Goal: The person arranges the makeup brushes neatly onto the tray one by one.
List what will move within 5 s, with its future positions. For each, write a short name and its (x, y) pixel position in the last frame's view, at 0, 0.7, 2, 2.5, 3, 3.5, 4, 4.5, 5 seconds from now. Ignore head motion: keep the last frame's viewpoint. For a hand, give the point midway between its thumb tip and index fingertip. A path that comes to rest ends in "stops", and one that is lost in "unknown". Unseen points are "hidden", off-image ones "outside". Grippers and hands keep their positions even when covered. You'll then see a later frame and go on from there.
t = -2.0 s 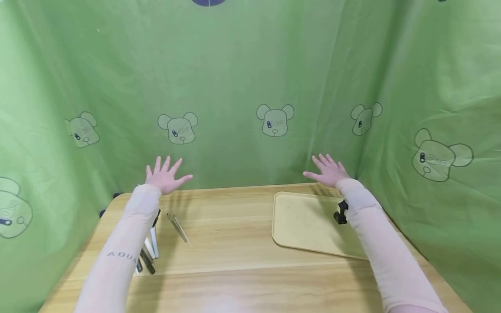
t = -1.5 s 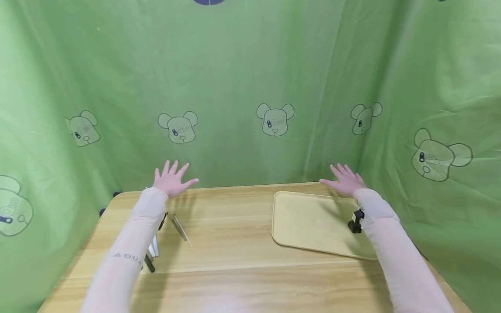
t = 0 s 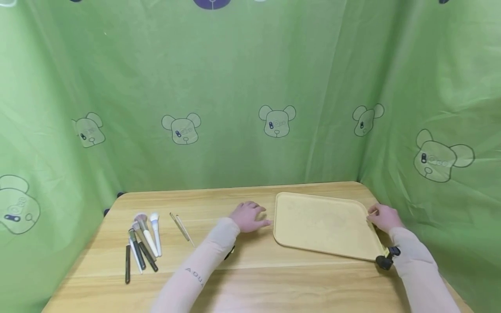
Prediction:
yellow rectangular tray: (324, 226) (325, 226) (296, 224) (280, 223) (264, 224) (257, 225) stops
left hand: (280, 214) (287, 223) (261, 229) (244, 233) (230, 236) (223, 238) (221, 234) (204, 219) (201, 224)
right hand: (378, 214) (380, 218) (350, 214) (333, 212) (318, 211) (310, 210) (310, 212) (313, 220) (314, 222)

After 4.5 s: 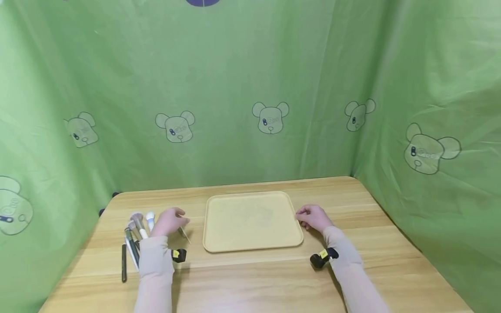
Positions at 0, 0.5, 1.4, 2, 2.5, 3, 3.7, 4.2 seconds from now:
thin pale pink makeup brush: (183, 231) (183, 231) (180, 228) (180, 231) (183, 222) (189, 213) (212, 209) (228, 210)
left hand: (200, 216) (197, 222) (194, 230) (194, 230) (194, 221) (201, 210) (224, 204) (237, 205)

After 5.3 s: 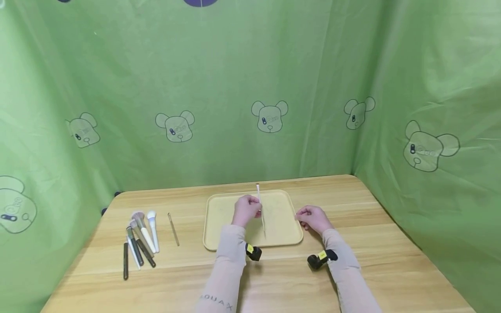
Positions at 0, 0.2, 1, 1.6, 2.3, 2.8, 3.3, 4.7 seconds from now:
thin pale pink makeup brush: (261, 209) (268, 211) (288, 214) stops
left hand: (272, 204) (279, 205) (299, 212) stops

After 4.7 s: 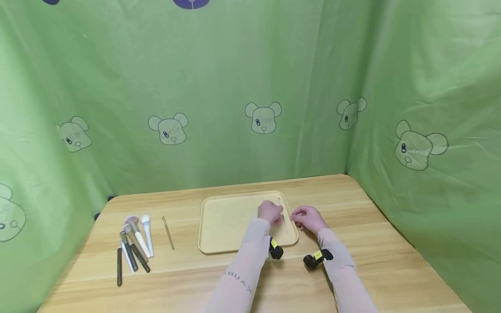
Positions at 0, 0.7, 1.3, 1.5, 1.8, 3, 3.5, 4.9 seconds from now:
left hand: (293, 210) (273, 206) (242, 204) (233, 204) (214, 202) (181, 226) (183, 233) (182, 227)

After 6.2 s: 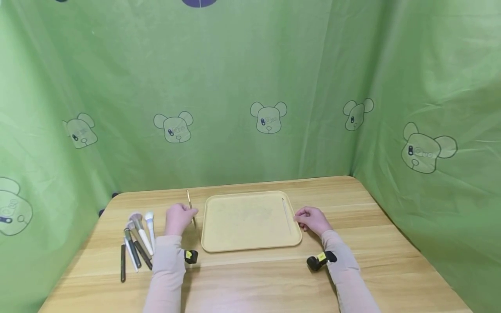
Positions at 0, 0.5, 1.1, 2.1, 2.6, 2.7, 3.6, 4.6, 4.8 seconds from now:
thin gold makeup brush: (192, 210) (210, 212) (230, 213) (263, 213) (276, 214) (277, 214) (281, 217) stops
left hand: (206, 211) (224, 211) (245, 212) (275, 212) (288, 214) (289, 215) (293, 217) stops

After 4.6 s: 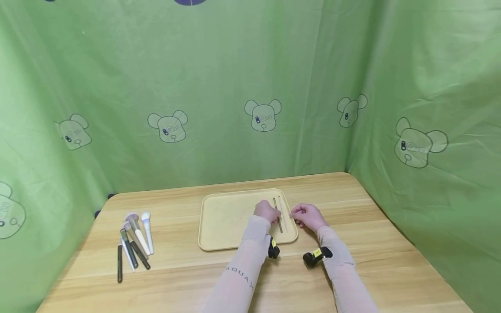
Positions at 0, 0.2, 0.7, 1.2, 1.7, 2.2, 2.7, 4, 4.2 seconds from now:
left hand: (290, 216) (289, 216) (289, 215) (289, 215) (287, 212) (276, 206) (253, 204) (172, 208) (166, 213)

